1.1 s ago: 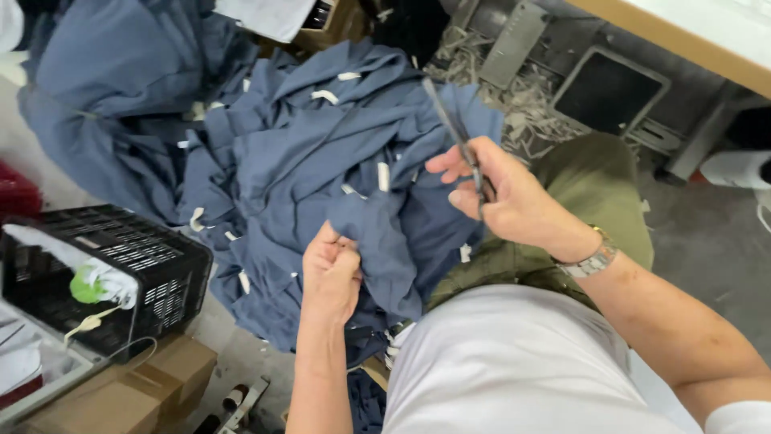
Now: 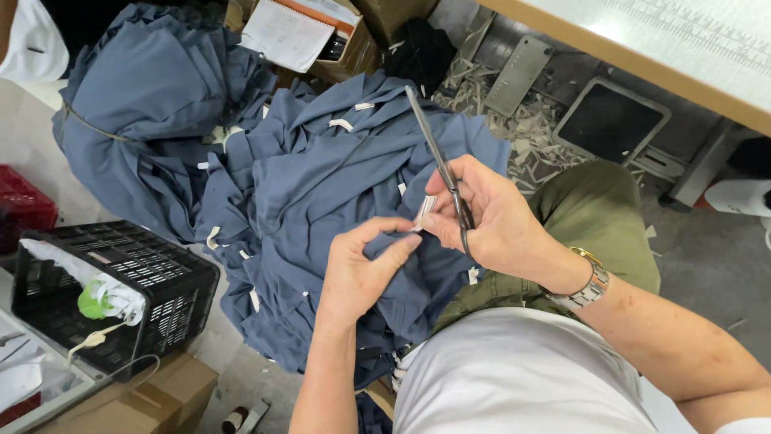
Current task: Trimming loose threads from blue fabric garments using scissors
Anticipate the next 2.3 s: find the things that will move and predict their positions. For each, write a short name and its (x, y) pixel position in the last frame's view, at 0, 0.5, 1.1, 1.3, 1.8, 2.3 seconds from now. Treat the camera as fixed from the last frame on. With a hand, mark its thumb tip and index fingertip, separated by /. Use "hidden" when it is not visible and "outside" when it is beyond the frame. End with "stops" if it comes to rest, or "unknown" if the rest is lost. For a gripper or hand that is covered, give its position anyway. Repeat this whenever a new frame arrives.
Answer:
metal scissors: (447, 176) (476, 246) (457, 247) (460, 251) (485, 217) (487, 256)
left hand: (419, 240)/(415, 226) (400, 236)/(401, 233) (411, 240)/(415, 239) (413, 242)/(418, 245) (421, 254)/(412, 230) (403, 229)/(403, 225)
right hand: (424, 223)/(428, 189) (503, 322)/(457, 229) (473, 314)/(432, 229) (472, 314)/(429, 240) (474, 274)/(452, 192) (511, 328)/(462, 242)

